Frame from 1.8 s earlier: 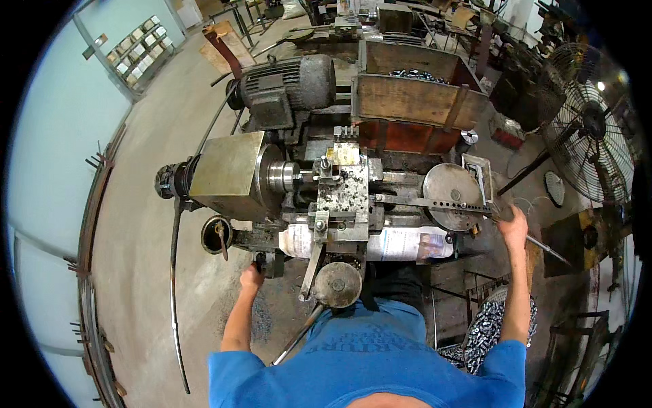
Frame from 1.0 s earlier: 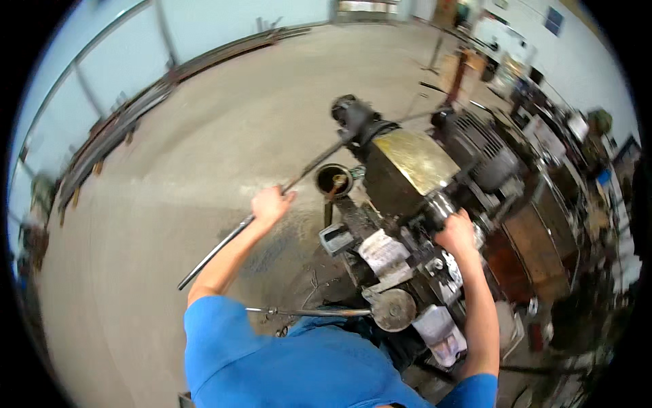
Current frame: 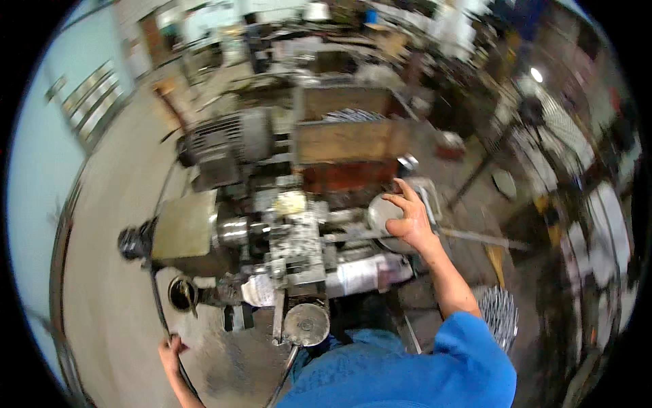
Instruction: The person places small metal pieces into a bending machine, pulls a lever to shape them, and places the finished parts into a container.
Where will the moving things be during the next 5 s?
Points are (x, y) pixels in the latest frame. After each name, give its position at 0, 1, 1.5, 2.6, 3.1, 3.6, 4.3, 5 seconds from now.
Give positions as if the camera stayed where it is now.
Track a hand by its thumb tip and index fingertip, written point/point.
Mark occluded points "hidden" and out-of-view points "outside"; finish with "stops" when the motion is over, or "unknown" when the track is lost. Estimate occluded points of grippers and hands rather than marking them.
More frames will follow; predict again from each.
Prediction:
long curved steel clamp lever: (166, 335) (148, 328) (169, 341) (149, 366) (154, 362) stops
straight steel feed lever: (487, 239) (487, 239) (487, 239) (487, 239) (487, 239) (481, 238) (453, 302) (482, 235)
perforated steel link bar: (372, 235) (372, 235) (372, 235) (372, 235) (372, 235) (384, 229) (372, 231) (373, 233)
steel tool carriage: (296, 243) (296, 243) (296, 243) (296, 243) (296, 243) (296, 237) (283, 239) (284, 241)
small shiny metal piece: hidden (459, 300) (432, 230) (255, 226) stops
left hand: (177, 337)/(177, 338) (165, 333)/(166, 332) (176, 337)/(175, 335) (150, 372)/(149, 370) (225, 332)/(217, 329) (223, 335)/(216, 328) (238, 351)/(235, 348) (238, 324)/(232, 329)
right hand: (392, 220)/(386, 197) (456, 303)/(460, 302) (443, 255)/(433, 237) (254, 249)/(251, 239) (328, 232)/(324, 218) (477, 245)/(480, 236) (448, 312)/(457, 303) (449, 239)/(458, 219)

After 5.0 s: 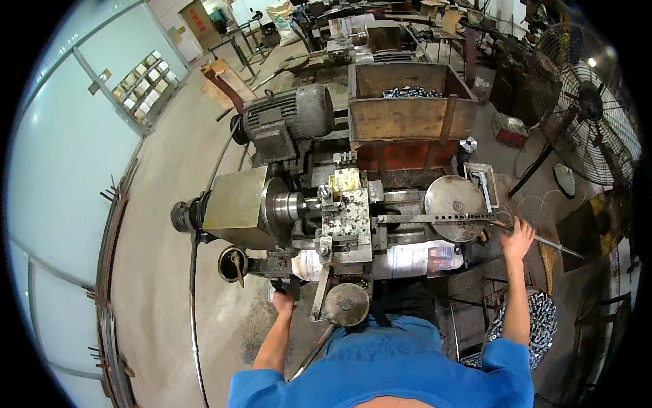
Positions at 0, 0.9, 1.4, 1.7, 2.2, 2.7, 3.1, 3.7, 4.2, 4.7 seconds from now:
long curved steel clamp lever: (194, 321) (203, 324) (216, 309) (213, 296) (213, 279) (215, 293) (219, 296) (212, 302) (205, 320) (175, 316)
small shiny metal piece: (312, 204) (308, 203) (362, 139) hidden hidden hidden hidden hidden hidden hidden
small shiny metal piece: hidden hidden hidden hidden hidden (508, 306) (511, 302) (407, 215) (315, 197) (302, 202)
left hand: (286, 291)/(280, 295) (206, 314)/(203, 322) (228, 303)/(227, 305) (223, 297)/(223, 298) (217, 293)/(217, 291) (216, 298)/(216, 296) (220, 296)/(219, 295) (228, 304)/(218, 302) (232, 325)/(218, 320) (184, 323)/(183, 323)
right hand: (508, 237)/(519, 217) (316, 224)/(314, 216) (366, 156)/(371, 149) (406, 182)/(398, 152) (531, 305)/(535, 304) (507, 308)/(512, 307) (511, 302)/(516, 300) (422, 246)/(405, 227) (317, 218)/(319, 208) (303, 221)/(305, 208)

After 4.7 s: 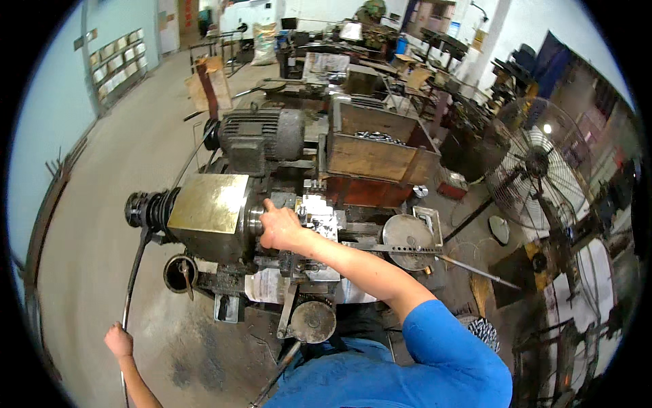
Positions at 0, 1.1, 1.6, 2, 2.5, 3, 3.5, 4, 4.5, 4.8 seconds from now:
long curved steel clamp lever: (125, 321) (166, 313) (166, 313) (166, 313) (166, 313) (166, 313) (180, 324) (177, 294) (178, 295) (172, 299)
straight steel feed lever: (479, 271) (476, 284) (442, 322) (461, 301) (484, 279) stops
perforated steel link bar: (392, 248) (384, 252) (381, 252) (375, 255) (387, 252) (393, 250) stops
steel tool carriage: (316, 235) (304, 241) (296, 240) (288, 244) (303, 246) (318, 239) stops
small shiny metal piece: (267, 219) (279, 224) (279, 224) (279, 224) (279, 224) (269, 218) (281, 212) hidden hidden hidden
left hand: (121, 332)/(120, 331) (207, 324)/(202, 318) (203, 337)/(201, 335) (218, 311)/(211, 305) (218, 311)/(211, 309) (121, 293)/(118, 290) (168, 330)/(161, 333) (165, 308)/(164, 309) stops
right hand: (271, 237)/(272, 225) (468, 286)/(472, 282) (438, 331)/(445, 326) (458, 302)/(465, 297) (448, 262)/(452, 247) (280, 244)/(278, 232) (292, 230)/(294, 223) (391, 224)/(393, 197) (465, 331)/(468, 332) (446, 328)/(451, 330)

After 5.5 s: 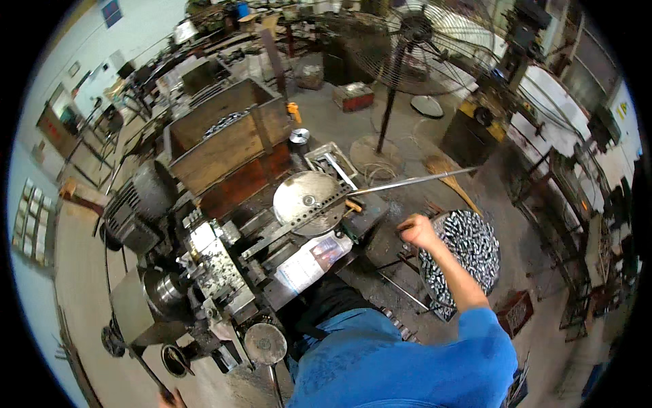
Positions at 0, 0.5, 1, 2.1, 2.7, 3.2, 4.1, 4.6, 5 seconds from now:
long curved steel clamp lever: (161, 387) outside outside outside outside stops
straight steel feed lever: (413, 181) (413, 181) (413, 181) (413, 181) (413, 181) (420, 204) (415, 210) (412, 180) (413, 184)
round steel crank disc: (309, 203) (309, 203) (309, 203) (309, 203) (309, 203) (324, 193) (322, 199) (322, 195) (307, 202)
perforated steel link bar: (294, 224) (294, 224) (294, 224) (294, 224) (294, 224) (310, 212) (305, 222) (311, 214) (293, 226)
steel tool carriage: (219, 270) (219, 270) (219, 270) (219, 270) (219, 270) (236, 259) (226, 271) (239, 259) (218, 270)
small shiny metal piece: (403, 226) (233, 314) (215, 316) (182, 277) (189, 274) stops
left hand: (172, 385)/(167, 383) (213, 316)/(227, 311) (218, 334)/(212, 325) outside (223, 365)/(218, 361) (236, 391)/(229, 389) (227, 359)/(218, 360) (234, 361)/(228, 364) (164, 384)/(159, 380)
right hand: (404, 234)/(401, 226) (259, 333)/(241, 328) (242, 328)/(218, 321) (183, 288)/(182, 278) (311, 214)/(305, 203) (416, 207)/(420, 201) (418, 212)/(420, 206) (398, 199)/(399, 173) (218, 271)/(194, 259)

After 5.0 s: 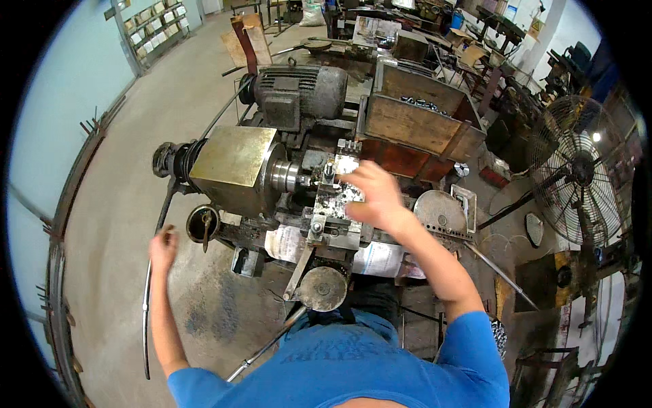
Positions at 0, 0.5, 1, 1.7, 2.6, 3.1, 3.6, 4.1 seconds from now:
long curved steel clamp lever: (150, 273) (172, 274) (172, 266) (174, 257) (174, 257) (174, 257) (174, 257) (138, 274)
small shiny metal piece: (306, 180) (295, 177) (440, 90) hidden hidden hidden hidden hidden
small shiny metal piece: hidden hidden hidden (454, 327) (336, 244) (325, 235) (313, 172) (309, 173)
left hand: (173, 234)/(171, 226) (180, 278)/(173, 288) (182, 262)/(180, 269) (168, 257)/(168, 256) (346, 241)/(348, 239) (324, 241)/(320, 255) (167, 277)/(159, 267) (137, 282)/(136, 277)
right hand: (353, 205)/(344, 178) (300, 197)/(301, 191) (438, 151)/(440, 124) (457, 328)/(460, 328) (374, 289)/(368, 262) (339, 276)/(326, 257) (309, 194)/(312, 182) (294, 186)/(299, 177)

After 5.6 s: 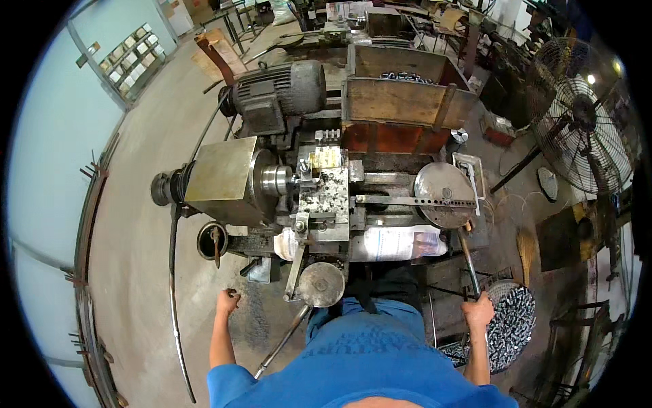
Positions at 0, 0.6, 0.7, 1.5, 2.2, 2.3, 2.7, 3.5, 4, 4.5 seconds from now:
long curved steel clamp lever: (172, 301) (172, 301) (172, 301) (172, 301) (183, 303) (186, 300) (175, 304) stops
straight steel feed lever: (477, 291) (520, 242) (519, 235) (518, 241) stops
small shiny metal piece: (296, 181) (296, 181) (296, 181) (296, 181) (302, 170) (305, 169) (295, 212) (326, 223) (322, 221) (400, 59)
left hand: (239, 295)/(235, 289) (254, 269)/(248, 268) (256, 276)/(251, 277) (257, 274)/(250, 270) (194, 289)/(188, 296) (199, 290)/(192, 298) (237, 242)/(227, 223) (302, 220)/(315, 209) (309, 225)/(313, 210) (194, 246)/(185, 234)
right hand: (471, 304)/(481, 300) (511, 239)/(520, 229) (496, 222)/(506, 206) (440, 194)/(438, 173) (296, 198)/(298, 188) (295, 195)/(298, 187) (301, 242)/(295, 229) (329, 255)/(313, 241) (328, 253)/(319, 245) (393, 103)/(387, 71)

